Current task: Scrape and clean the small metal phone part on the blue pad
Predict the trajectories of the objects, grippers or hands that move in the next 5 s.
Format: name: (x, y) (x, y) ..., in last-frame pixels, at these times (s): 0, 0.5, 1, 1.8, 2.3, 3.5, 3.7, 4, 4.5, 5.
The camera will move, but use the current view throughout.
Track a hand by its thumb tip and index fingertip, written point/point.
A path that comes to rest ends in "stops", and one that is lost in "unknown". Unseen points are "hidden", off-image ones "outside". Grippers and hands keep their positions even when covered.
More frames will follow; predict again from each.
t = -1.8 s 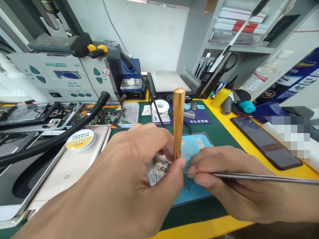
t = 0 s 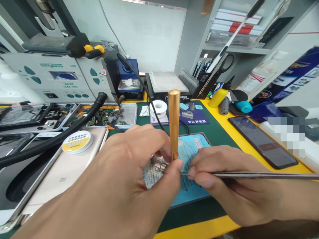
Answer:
gold-handled craft knife: (174, 133) (172, 131) (173, 132) (176, 133) (176, 134) (181, 134) (179, 132) (175, 130) (177, 135) (178, 135)
left hand: (176, 160)/(177, 159) (175, 160)/(178, 156) (176, 160)/(179, 158) (177, 162)/(180, 160) (175, 161)/(178, 159) (176, 161)/(172, 164) (179, 158)/(177, 157) (176, 160)/(176, 157) (173, 160)/(177, 159) (176, 164)/(177, 162)

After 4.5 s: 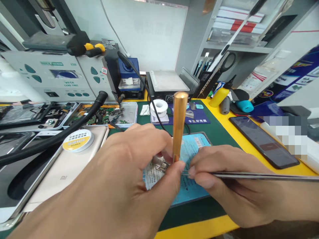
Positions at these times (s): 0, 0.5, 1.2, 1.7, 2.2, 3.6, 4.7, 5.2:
gold-handled craft knife: (177, 134) (179, 134) (183, 134) (180, 133) (131, 102) (218, 127) (237, 138) (229, 129)
long steel tweezers: (251, 176) (251, 176) (251, 177) (244, 130) (231, 107) (174, 120) stops
left hand: (174, 160)/(178, 158) (177, 163)/(178, 161) (178, 160)/(178, 158) (179, 160)/(175, 159) (157, 128)/(154, 131) (213, 156)/(200, 162) unknown
right hand: (193, 180)/(195, 184) (192, 179)/(195, 182) (191, 179)/(195, 181) (205, 139)/(203, 161) (196, 108)/(196, 119) (182, 167)/(194, 171) (196, 151)/(199, 163) (197, 145)/(202, 154)

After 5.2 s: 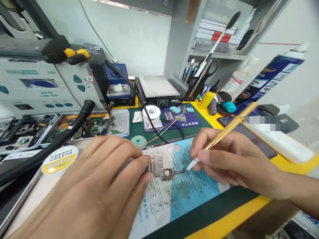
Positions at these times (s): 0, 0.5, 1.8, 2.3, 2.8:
gold-handled craft knife: (223, 134) (221, 124) (225, 127) (229, 133) (240, 147)
small metal phone part: (169, 174) hidden (167, 159) (172, 183) (173, 181)
blue-handled flat metal blade tool: hidden hidden (136, 166) (153, 175) (152, 176)
right hand: (195, 153)/(200, 161) (202, 131)/(210, 139) (203, 135)/(211, 144) (196, 153)/(197, 155) (193, 173)/(198, 175)

